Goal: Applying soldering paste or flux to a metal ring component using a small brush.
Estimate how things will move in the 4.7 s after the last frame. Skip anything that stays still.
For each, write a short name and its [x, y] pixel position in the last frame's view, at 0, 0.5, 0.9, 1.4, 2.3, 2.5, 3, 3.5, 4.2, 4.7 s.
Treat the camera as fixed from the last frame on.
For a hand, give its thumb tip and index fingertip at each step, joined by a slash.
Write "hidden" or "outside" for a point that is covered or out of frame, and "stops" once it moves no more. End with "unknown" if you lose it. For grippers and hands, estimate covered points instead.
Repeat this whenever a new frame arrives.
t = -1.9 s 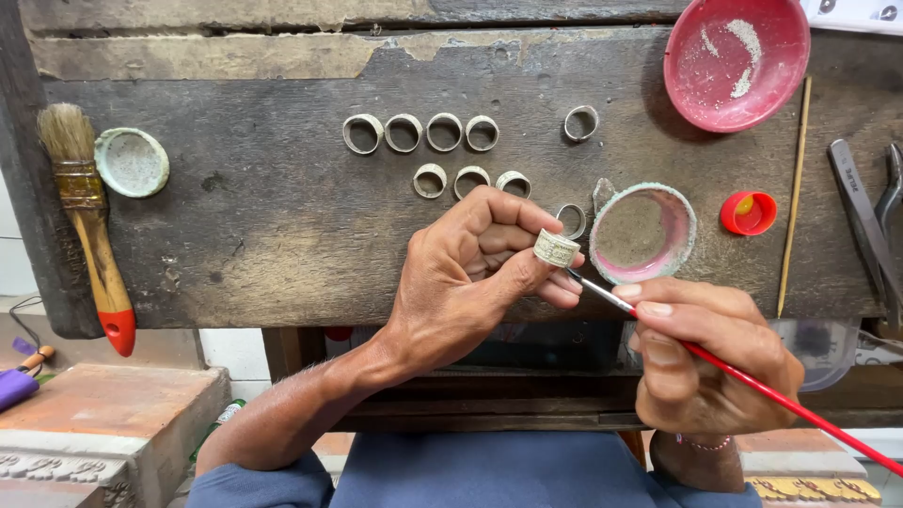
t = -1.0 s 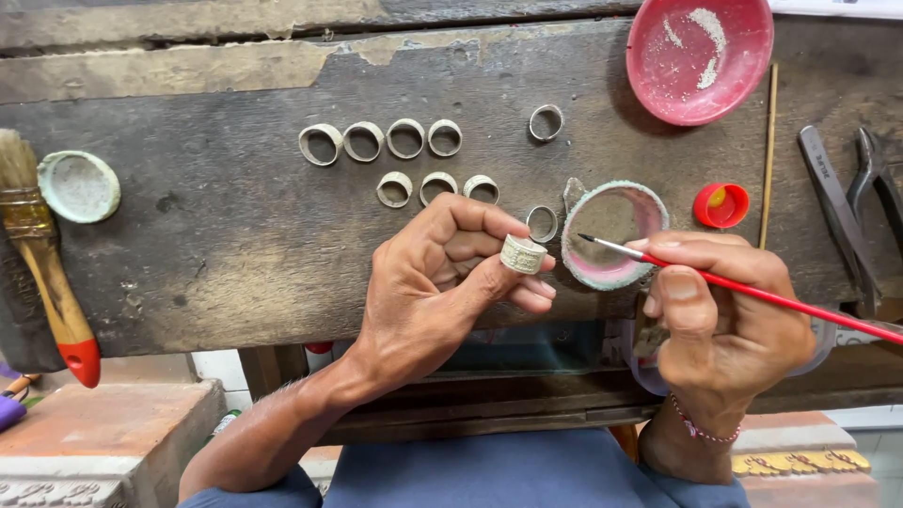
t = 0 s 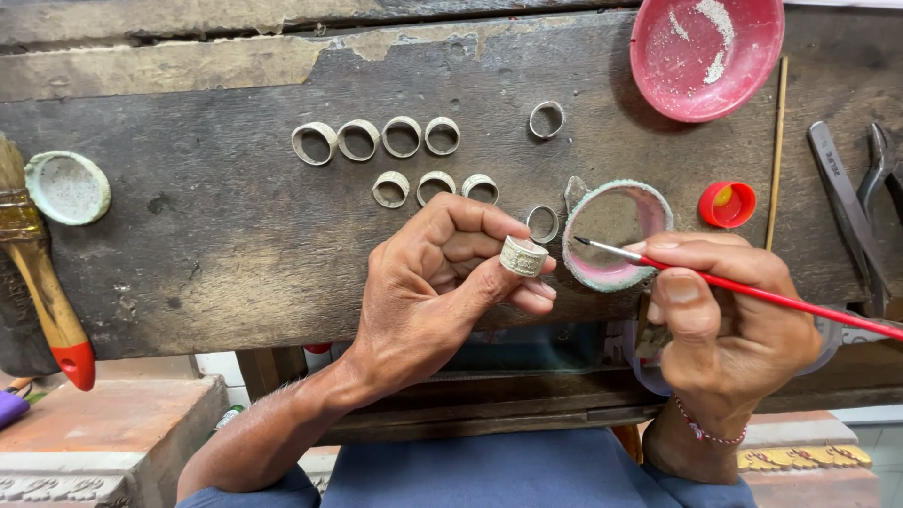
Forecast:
thin red-handled brush: [742, 289] [749, 359] [732, 376] [728, 373] [724, 372] [723, 371] [724, 373] [723, 374] [726, 368] [720, 366]
right hand: [678, 265]/[670, 255] [697, 336]/[697, 316] [656, 330]/[654, 318] [650, 330]/[642, 314] [648, 327]/[640, 314] [649, 326]/[641, 313] [653, 329]/[645, 313] [648, 326]/[640, 314] [660, 325]/[655, 312] [650, 323]/[646, 307]

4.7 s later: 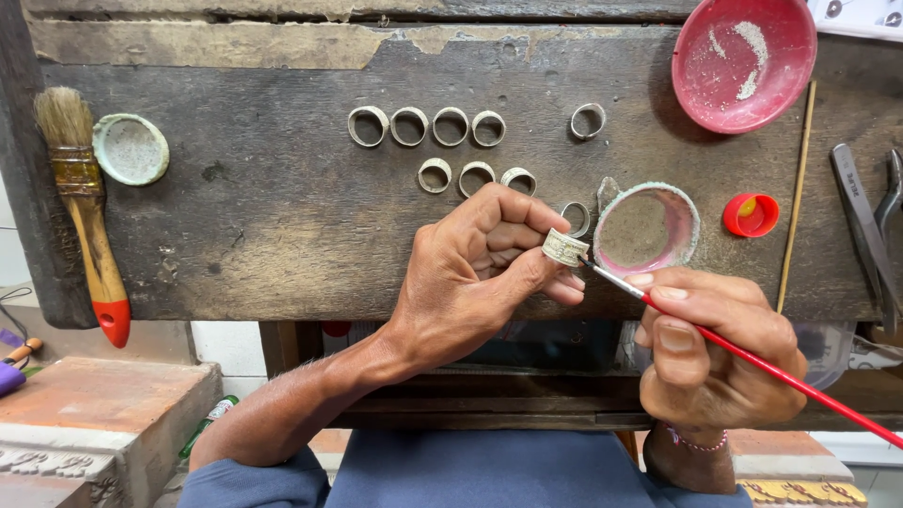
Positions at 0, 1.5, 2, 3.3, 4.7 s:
thin red-handled brush: [745, 357] [763, 344] [761, 338] [765, 297] [777, 333]
left hand: [561, 253]/[562, 232] [570, 265]/[563, 246] [574, 267]/[562, 250] [569, 268]/[557, 252] [575, 271]/[556, 261]
right hand: [678, 314]/[674, 300] [708, 314]/[711, 301] [709, 312]/[710, 298] [699, 263]/[694, 258] [720, 300]/[721, 284]

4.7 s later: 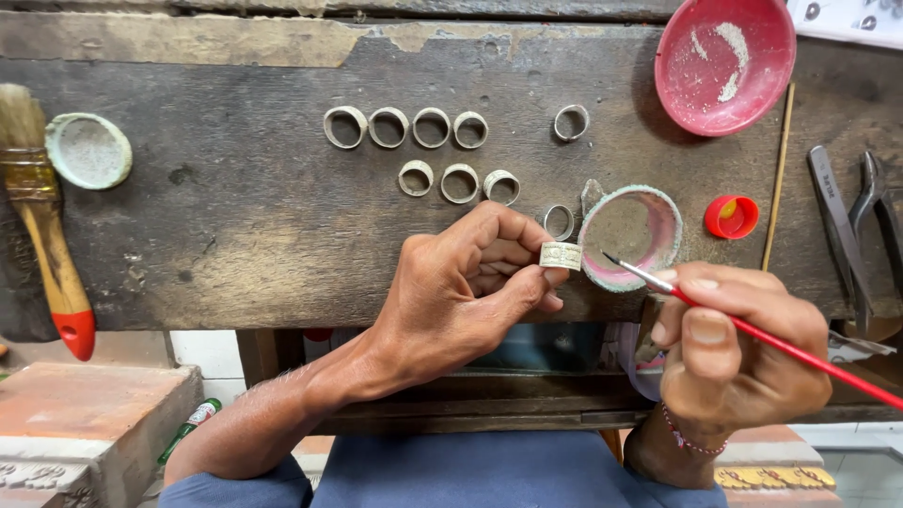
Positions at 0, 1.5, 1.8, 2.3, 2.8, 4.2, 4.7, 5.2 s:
thin red-handled brush: [759, 336] [757, 350] [760, 348] [766, 335] [764, 339] [748, 369] [745, 370] [744, 375]
left hand: [561, 275]/[541, 265] [562, 276]/[546, 266] [562, 274]/[546, 264] [558, 270]/[548, 259] [545, 266]/[547, 254] [557, 262]/[555, 250] [552, 258]/[554, 249] [550, 258]/[554, 247]
right hand: [704, 303]/[704, 286] [694, 322]/[697, 305] [699, 322]/[698, 305] [707, 304]/[706, 299] [716, 312]/[709, 300] [683, 326]/[678, 313] [680, 332]/[672, 311] [678, 330]/[664, 313]

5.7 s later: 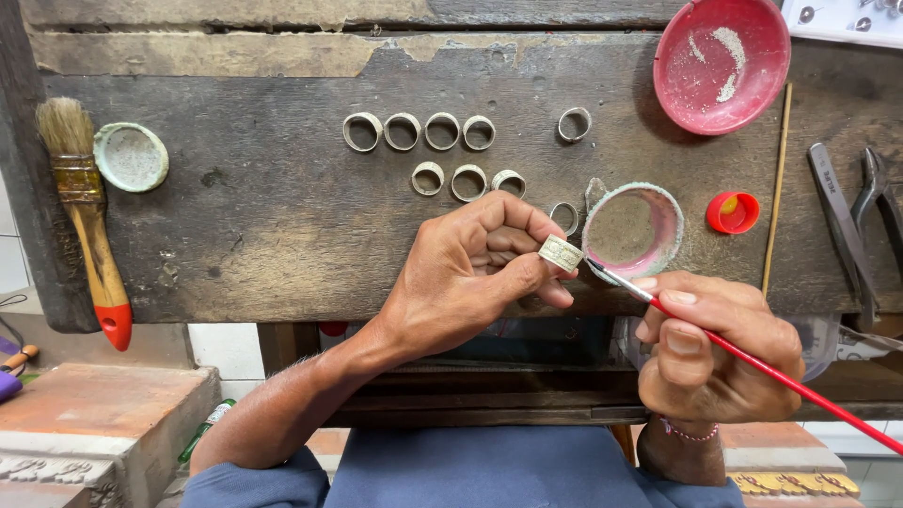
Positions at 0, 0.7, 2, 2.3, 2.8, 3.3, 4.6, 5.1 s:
right hand: [685, 318]/[682, 305] [679, 319]/[669, 304] [677, 321]/[663, 303] [681, 317]/[678, 304] stops

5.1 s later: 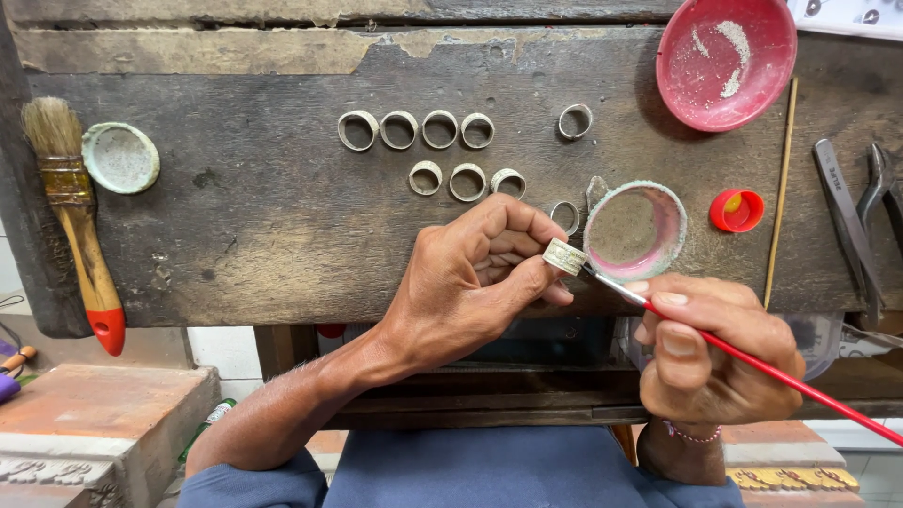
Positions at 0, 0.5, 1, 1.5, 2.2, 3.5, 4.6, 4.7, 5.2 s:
thin red-handled brush: [746, 360] [774, 317] [754, 306] [748, 305] [761, 321] [752, 362] [770, 337] [783, 312] [760, 314]
right hand: [682, 320]/[676, 305] [707, 285]/[706, 276] [681, 266]/[679, 253] [676, 267]/[672, 253] [695, 286]/[693, 273] [688, 321]/[681, 305] [715, 304]/[712, 293] [716, 276]/[713, 267] [684, 269]/[675, 262]

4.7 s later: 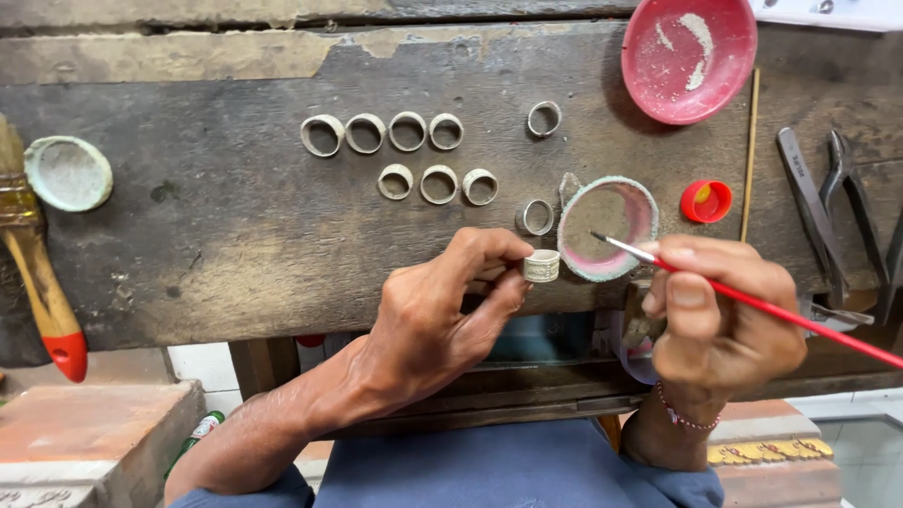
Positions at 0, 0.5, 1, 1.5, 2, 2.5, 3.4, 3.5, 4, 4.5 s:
thin red-handled brush: [752, 301] [730, 303] [727, 305] [723, 308] [730, 331] [720, 363] stops
right hand: [687, 268]/[684, 258] [656, 261]/[647, 255] [649, 260]/[644, 252] [648, 266]/[641, 257] [674, 298]/[669, 286] [658, 315]/[658, 309] [642, 313]/[642, 301] [646, 310]/[643, 303] [652, 311]/[647, 305] [655, 312]/[649, 306]

